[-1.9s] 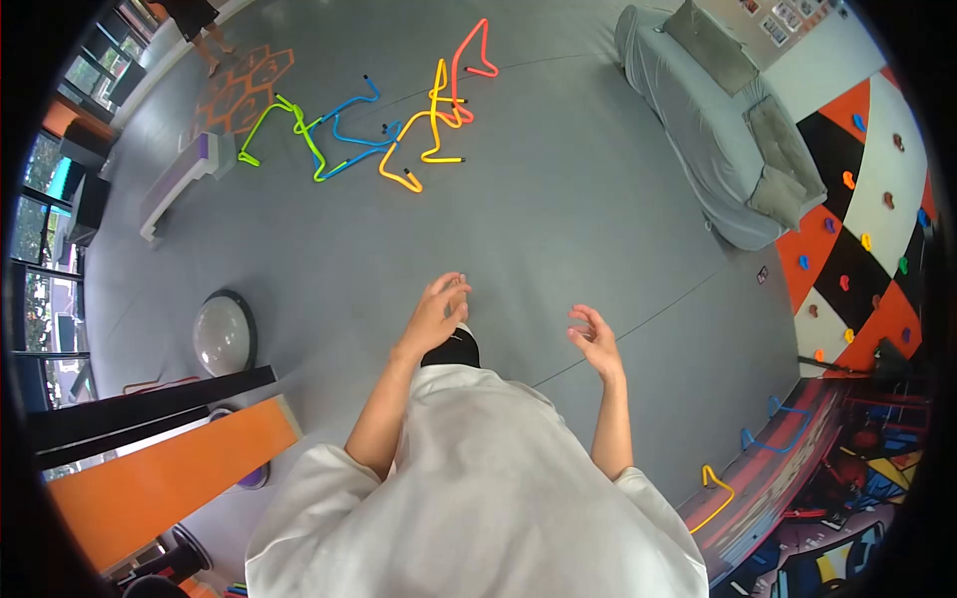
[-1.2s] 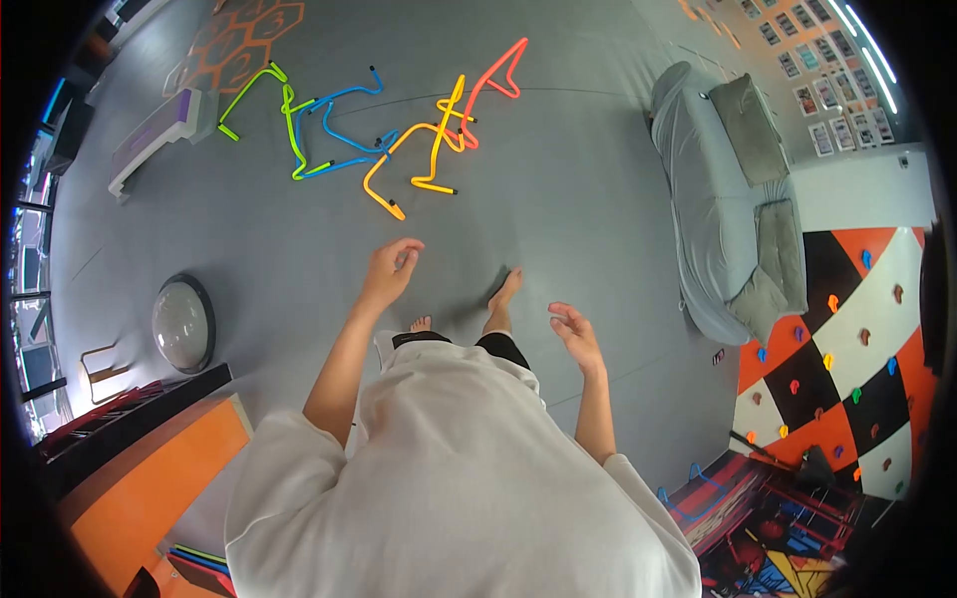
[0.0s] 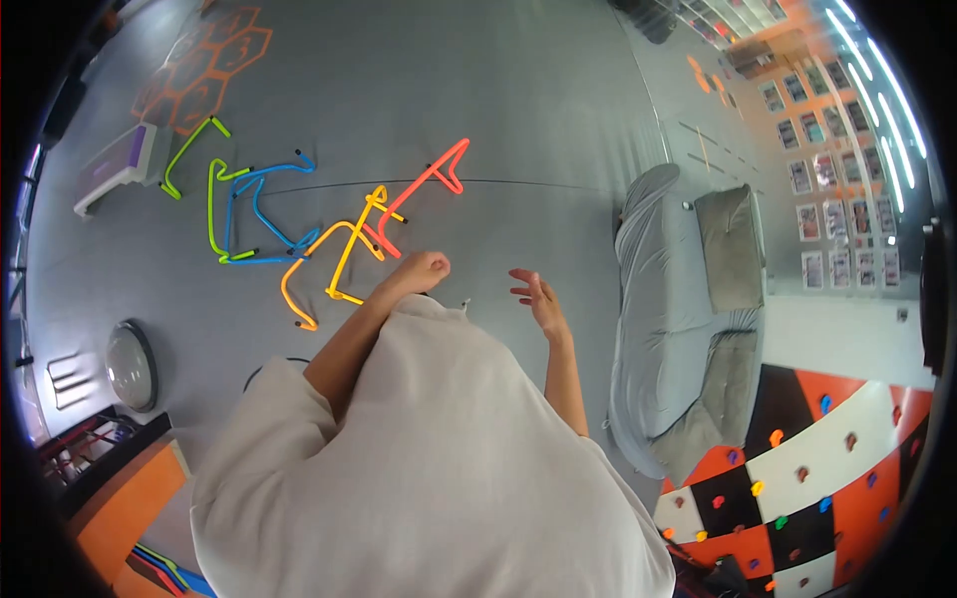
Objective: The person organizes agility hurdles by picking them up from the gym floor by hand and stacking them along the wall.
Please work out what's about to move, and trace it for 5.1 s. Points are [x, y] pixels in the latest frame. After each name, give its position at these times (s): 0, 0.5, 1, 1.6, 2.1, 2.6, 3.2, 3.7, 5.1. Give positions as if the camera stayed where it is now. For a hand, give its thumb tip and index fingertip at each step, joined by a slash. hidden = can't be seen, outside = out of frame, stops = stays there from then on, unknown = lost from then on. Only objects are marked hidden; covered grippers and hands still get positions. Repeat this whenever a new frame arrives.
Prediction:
red-orange agility hurdle: [423, 176] [423, 176] [423, 176] [419, 176] [460, 172] [474, 123] [564, 90] [639, 154] [660, 388]
left hand: [448, 271]/[446, 268] [394, 200]/[392, 203] [396, 191]/[393, 195] [410, 201]/[396, 199] [435, 189]/[433, 192] [445, 151]/[442, 160] [577, 134]/[579, 139] [672, 214]/[684, 215] [686, 397]/[686, 397]
right hand: [536, 271]/[512, 273] [520, 150]/[491, 173] [486, 100]/[482, 107] [448, 153]/[427, 142] [475, 136]/[478, 133] [498, 76]/[511, 72] [563, 40]/[577, 36] [617, 88]/[625, 84] [655, 397]/[662, 383]

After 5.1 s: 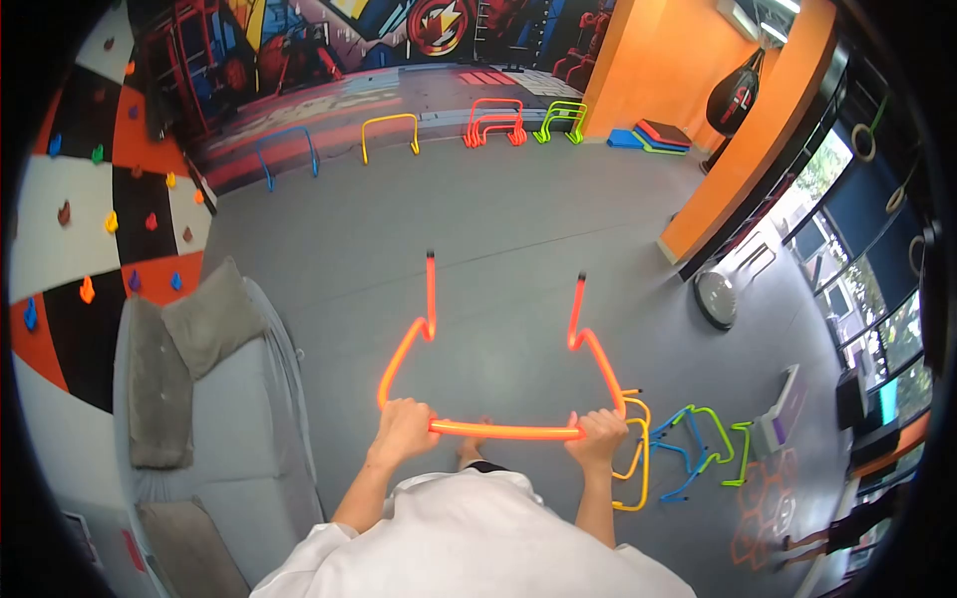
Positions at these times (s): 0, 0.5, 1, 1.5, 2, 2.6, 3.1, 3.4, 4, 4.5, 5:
red-orange agility hurdle: [504, 432] [519, 311] [512, 217] [487, 165] [493, 138] [509, 101] [510, 72] [510, 69] [504, 92] [499, 102] [504, 85]
left hand: [439, 426]/[427, 426] [458, 292]/[448, 306] [476, 191]/[466, 195] [455, 156]/[448, 158] [470, 135]/[461, 137] [489, 98]/[482, 96] [494, 71]/[488, 68] [499, 67]/[493, 65] [496, 89]/[492, 89] [488, 103]/[485, 104] [486, 87]/[485, 86]
right hand: [576, 418]/[585, 434] [580, 301]/[590, 314] [549, 225]/[559, 236] [522, 167]/[529, 173] [519, 141]/[523, 145] [530, 107]/[534, 108] [523, 74]/[531, 77] [523, 73]/[529, 74] [513, 98]/[515, 99] [509, 103]/[510, 103] [514, 88]/[515, 85]

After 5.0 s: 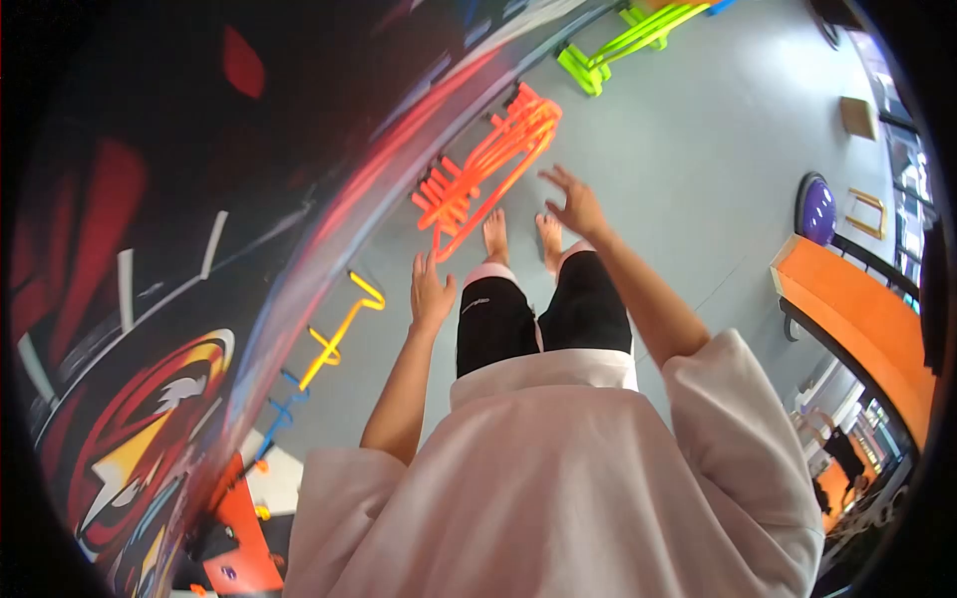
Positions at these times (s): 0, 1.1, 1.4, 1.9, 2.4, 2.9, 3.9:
left hand: [450, 275]/[432, 247] [741, 446]/[739, 439] [725, 481]/[722, 477] [788, 459]/[786, 455] [800, 446]/[799, 442] [796, 461]/[794, 460] [823, 442]/[819, 440]
right hand: [547, 204]/[540, 171] [704, 501]/[711, 497] [709, 513]/[712, 510] [723, 503]/[720, 499] [758, 499]/[759, 498] [783, 498]/[784, 496] [790, 490]/[792, 479]

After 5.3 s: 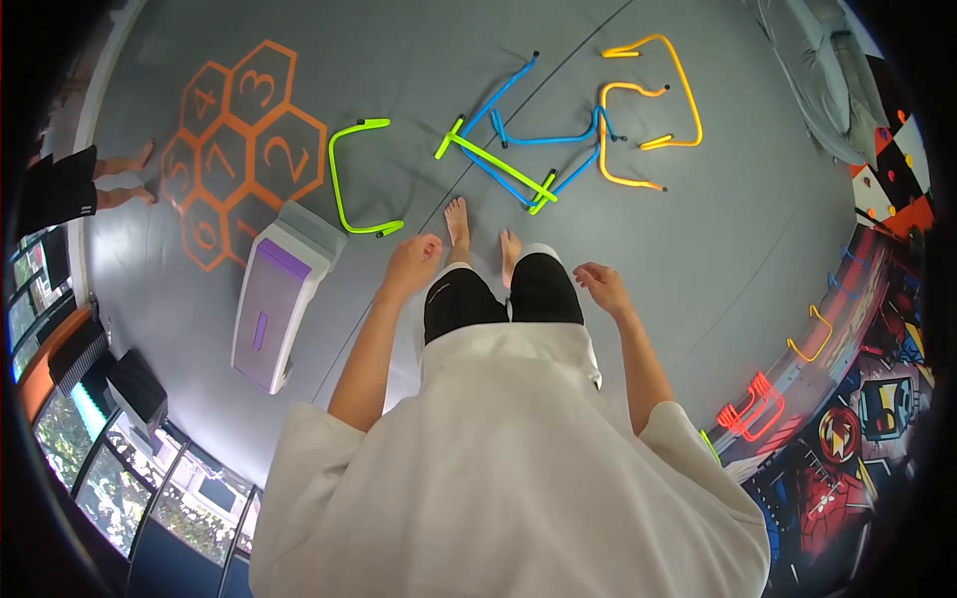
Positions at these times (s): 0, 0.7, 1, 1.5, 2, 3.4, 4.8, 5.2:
lime green agility hurdle: [502, 166] [494, 191] [498, 214] [510, 189] [649, 344] [705, 476] [720, 499] [717, 501]
left hand: [439, 249]/[439, 247] [468, 166]/[468, 161] [470, 191]/[463, 190] [465, 156]/[458, 152] [688, 312]/[671, 304] [736, 469]/[737, 465] [736, 493]/[738, 490] [728, 498]/[731, 495]
right hand: [580, 272]/[576, 273] [528, 209]/[532, 204] [538, 220]/[542, 224] [564, 214]/[567, 213] [669, 428]/[659, 435] [690, 507]/[685, 508] [709, 516]/[707, 516] [711, 511]/[705, 513]

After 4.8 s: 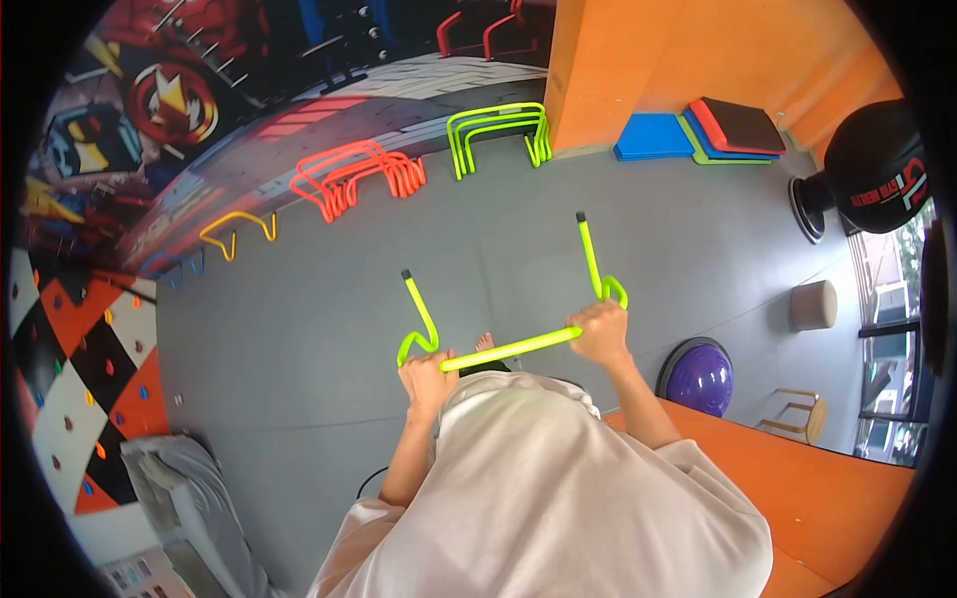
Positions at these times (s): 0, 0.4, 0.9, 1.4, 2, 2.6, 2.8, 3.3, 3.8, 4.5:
lime green agility hurdle: [511, 350] [506, 187] [496, 157] [499, 129] [515, 124] stops
left hand: [452, 352]/[445, 364] [469, 201]/[455, 200] [468, 175]/[462, 173] [473, 145]/[469, 136] [494, 83]/[498, 86] [516, 139]/[519, 145] [438, 247]/[443, 257] [353, 400]/[362, 417] [395, 552]/[410, 567] outside
right hand: [571, 323]/[577, 326] [538, 193]/[557, 195] [522, 161]/[524, 160] [520, 136]/[521, 131] [550, 80]/[562, 73] [372, 256]/[380, 267] [312, 317]/[318, 329] [283, 422]/[288, 447] [288, 540]/[291, 563] outside

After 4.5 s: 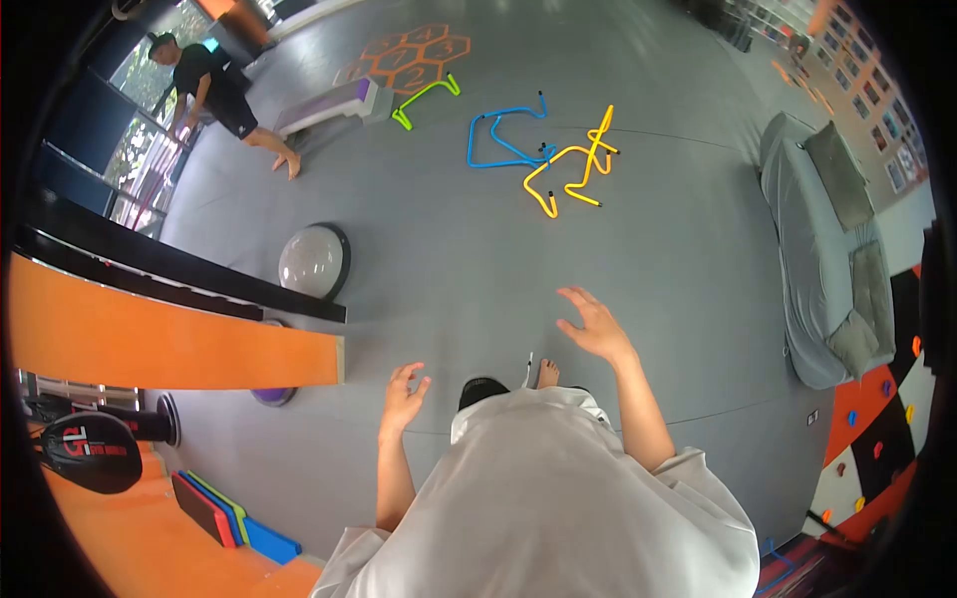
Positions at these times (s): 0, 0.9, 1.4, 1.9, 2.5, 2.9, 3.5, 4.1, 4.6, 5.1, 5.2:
tall blue agility hurdle: [471, 142] [471, 142] [471, 142] [471, 142] [471, 142] [471, 142] [478, 123] [469, 82] [440, 6] [387, 46] [395, 68]
short orange-yellow agility hurdle: [547, 163] [547, 163] [547, 163] [547, 163] [547, 163] [541, 169] [562, 146] [584, 161] [584, 161] hidden hidden
left hand: [429, 377]/[422, 363] [420, 139]/[420, 137] [421, 136]/[418, 137] [416, 86]/[415, 91] [427, 151]/[427, 156] [459, 155]/[456, 159] [474, 133]/[478, 137] [465, 105]/[462, 108] [434, 29]/[430, 33] [419, 32]/[426, 30] [415, 51]/[420, 47]
right hand: [561, 323]/[563, 290] [542, 138]/[545, 136] [519, 78]/[519, 78] [502, 81]/[505, 86] [520, 159]/[517, 163] [526, 175]/[533, 183] [538, 156]/[538, 156] [550, 167]/[561, 171] [503, 68]/[505, 66] [449, 41]/[456, 39] [447, 49]/[452, 46]

